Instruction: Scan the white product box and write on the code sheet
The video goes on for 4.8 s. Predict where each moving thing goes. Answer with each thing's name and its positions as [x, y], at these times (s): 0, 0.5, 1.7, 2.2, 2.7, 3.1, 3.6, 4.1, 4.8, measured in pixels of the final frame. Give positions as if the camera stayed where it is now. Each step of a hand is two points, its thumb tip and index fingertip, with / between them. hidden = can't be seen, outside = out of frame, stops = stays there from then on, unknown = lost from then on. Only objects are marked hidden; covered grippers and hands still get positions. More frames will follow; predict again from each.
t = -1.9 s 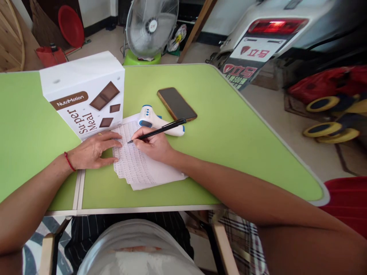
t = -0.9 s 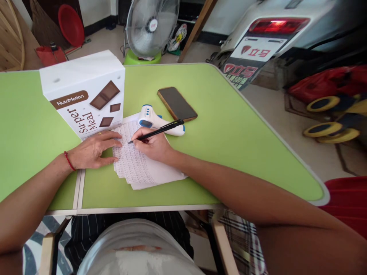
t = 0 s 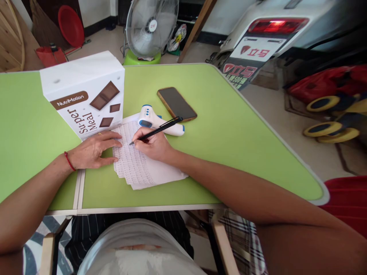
white NutriMotion product box: [87, 93] [87, 93] [87, 93] [87, 97] [96, 101] [104, 105] stops
black pen: [156, 131] [158, 129] [149, 149] [147, 152] [147, 152] hidden hidden hidden hidden
white and blue handheld scanner: [159, 122] [159, 122] [159, 122] [153, 120] [149, 119] [137, 148] [135, 147] stops
left hand: [118, 159]/[121, 149] [118, 160]/[121, 148] [109, 140]/[114, 127] [96, 118]/[64, 85] unknown
right hand: [135, 143]/[135, 143] [136, 141]/[137, 142] [137, 139]/[130, 141] [153, 126]/[150, 116] [145, 134]/[148, 121] [125, 161]/[132, 160] [122, 158]/[126, 157] [121, 159]/[125, 160] [122, 159]/[128, 162]

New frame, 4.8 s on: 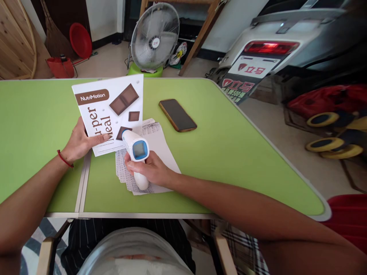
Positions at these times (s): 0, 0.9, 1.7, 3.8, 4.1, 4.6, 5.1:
white NutriMotion product box: [111, 112] [112, 114] [112, 114] [95, 99] stops
black pen: hidden hidden hidden [153, 158] [142, 145] [161, 147] [156, 152]
white and blue handheld scanner: [137, 154] [138, 154] [138, 155] [159, 135] stops
right hand: [125, 164]/[130, 167] [125, 166]/[131, 169] [124, 166]/[130, 169] [141, 150]/[137, 148] [144, 141]/[132, 134] [139, 140]/[134, 144] [134, 150]/[129, 151]

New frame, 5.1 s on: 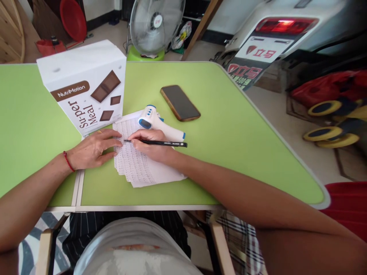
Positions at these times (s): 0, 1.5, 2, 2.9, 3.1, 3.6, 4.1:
black pen: [156, 143] [158, 144] [161, 132] [156, 135] [156, 137] [157, 135] [158, 133]

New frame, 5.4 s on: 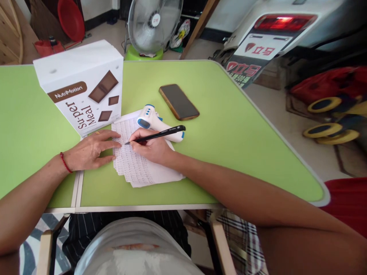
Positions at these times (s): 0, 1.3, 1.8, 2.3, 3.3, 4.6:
white NutriMotion product box: [84, 85] [84, 85] [85, 86] [85, 85] [104, 94] [105, 93]
black pen: [155, 135] [146, 156] stops
white and blue handheld scanner: [158, 125] [158, 125] [153, 121] [151, 119] [137, 141] [139, 143]
left hand: [115, 156]/[122, 149] [101, 135]/[109, 123] [95, 124]/[83, 104] [91, 121]/[78, 102] [104, 129]/[95, 113] [107, 132]/[98, 113]
right hand: [132, 144]/[132, 144] [135, 142]/[128, 146] [151, 129]/[155, 117] [142, 129]/[141, 126] [128, 154]/[131, 156] [129, 157]/[133, 164]

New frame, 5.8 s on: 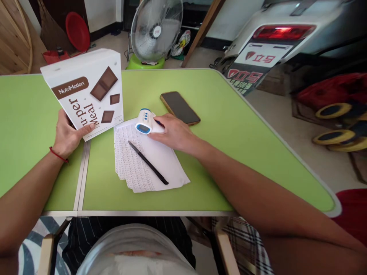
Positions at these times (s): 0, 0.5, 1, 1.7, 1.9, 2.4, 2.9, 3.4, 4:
white NutriMotion product box: [89, 92] [87, 96] [82, 96] stops
black pen: [149, 163] [149, 163] [149, 155] [161, 137] [158, 138] stops
white and blue handheld scanner: [151, 125] [152, 126] [158, 129] stops
left hand: [96, 127]/[79, 106] [93, 123]/[70, 103] [103, 141]/[100, 124] [119, 160]/[125, 156] [119, 162]/[126, 156] stops
right hand: [149, 134]/[149, 126] [154, 135]/[152, 123] [141, 147]/[132, 145] [134, 143]/[133, 146] [134, 151]/[134, 149] stops

